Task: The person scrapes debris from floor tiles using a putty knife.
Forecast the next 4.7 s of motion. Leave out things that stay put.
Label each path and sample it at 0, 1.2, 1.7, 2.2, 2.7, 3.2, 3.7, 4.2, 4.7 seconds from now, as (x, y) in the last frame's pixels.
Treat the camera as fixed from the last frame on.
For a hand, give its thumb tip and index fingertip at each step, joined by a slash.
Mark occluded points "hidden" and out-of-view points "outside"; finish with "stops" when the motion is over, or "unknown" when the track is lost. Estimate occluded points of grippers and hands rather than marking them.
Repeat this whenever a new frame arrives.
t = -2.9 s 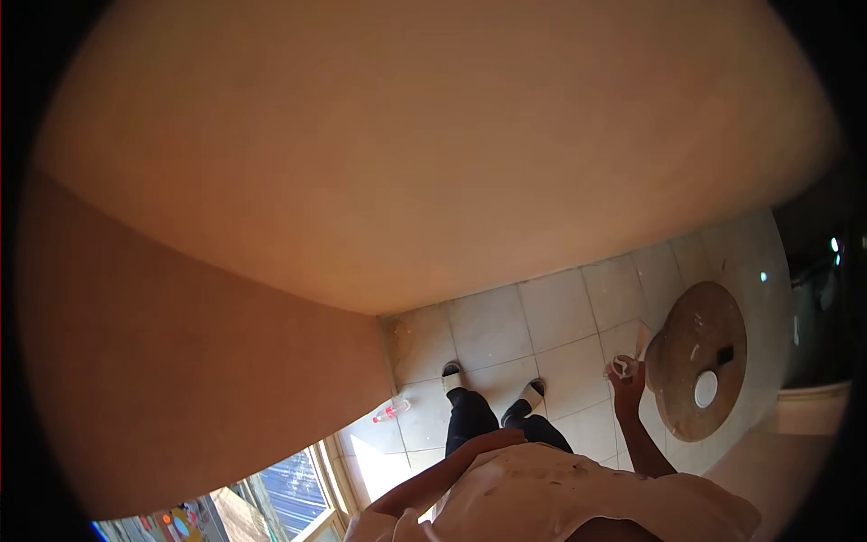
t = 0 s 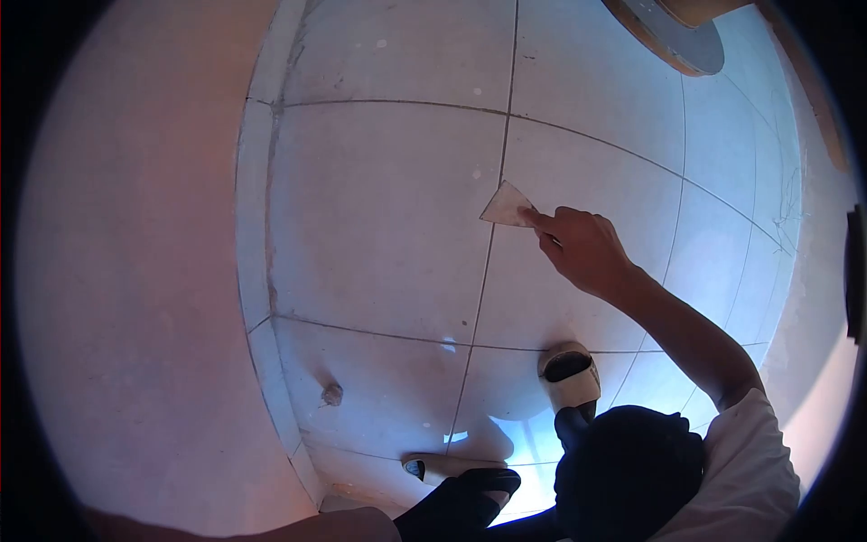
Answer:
metal putty knife: (518, 211) (535, 159) (498, 103) (469, 76) (392, 46) (376, 30) (349, 35) (476, 1) outside
right hand: (536, 230)/(521, 208) (552, 179)/(541, 163) (519, 111)/(514, 107) (490, 81)/(495, 85) (406, 36)/(414, 36) (375, 25)/(395, 24) (360, 25)/(375, 20) (487, 18)/outside (525, 27)/outside

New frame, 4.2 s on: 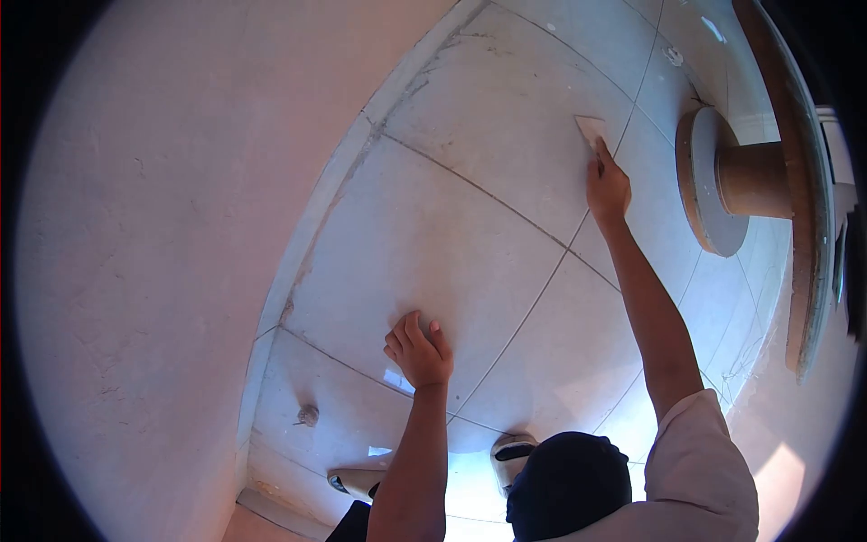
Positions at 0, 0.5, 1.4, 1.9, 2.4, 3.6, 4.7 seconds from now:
metal putty knife: (593, 135) (617, 148) (581, 54) (586, 27) (587, 23) (604, 15) outside
left hand: (435, 323)/(415, 313) (441, 278)/(435, 276) (514, 159)/(501, 144) stops
right hand: (593, 156)/(599, 134) (615, 177)/(624, 150) (591, 71)/(589, 58) (595, 32)/(591, 33) (595, 28)/(591, 29) (613, 35)/(616, 28) outside

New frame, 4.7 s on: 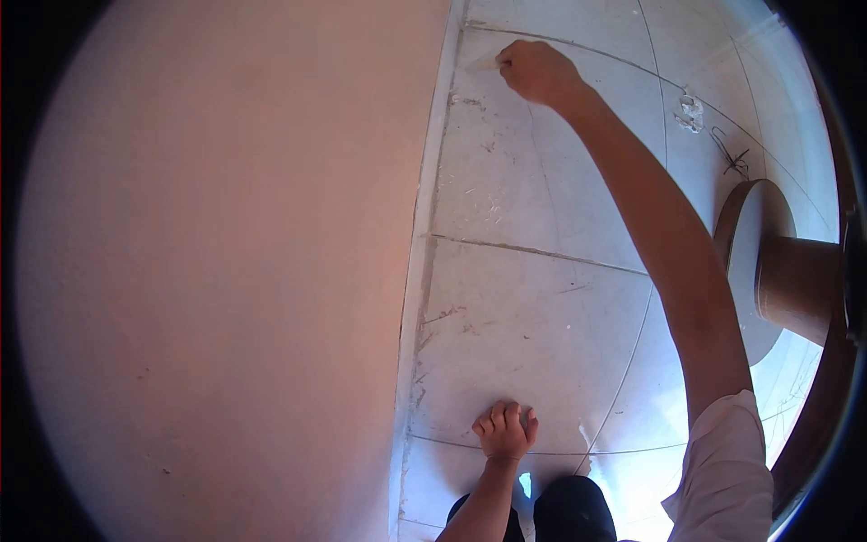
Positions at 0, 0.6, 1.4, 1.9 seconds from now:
metal putty knife: (490, 62) (469, 150) (487, 120) (527, 183)
right hand: (508, 72)/(507, 67) (499, 165)/(497, 169) (516, 123)/(513, 123) (546, 216)/(542, 199)

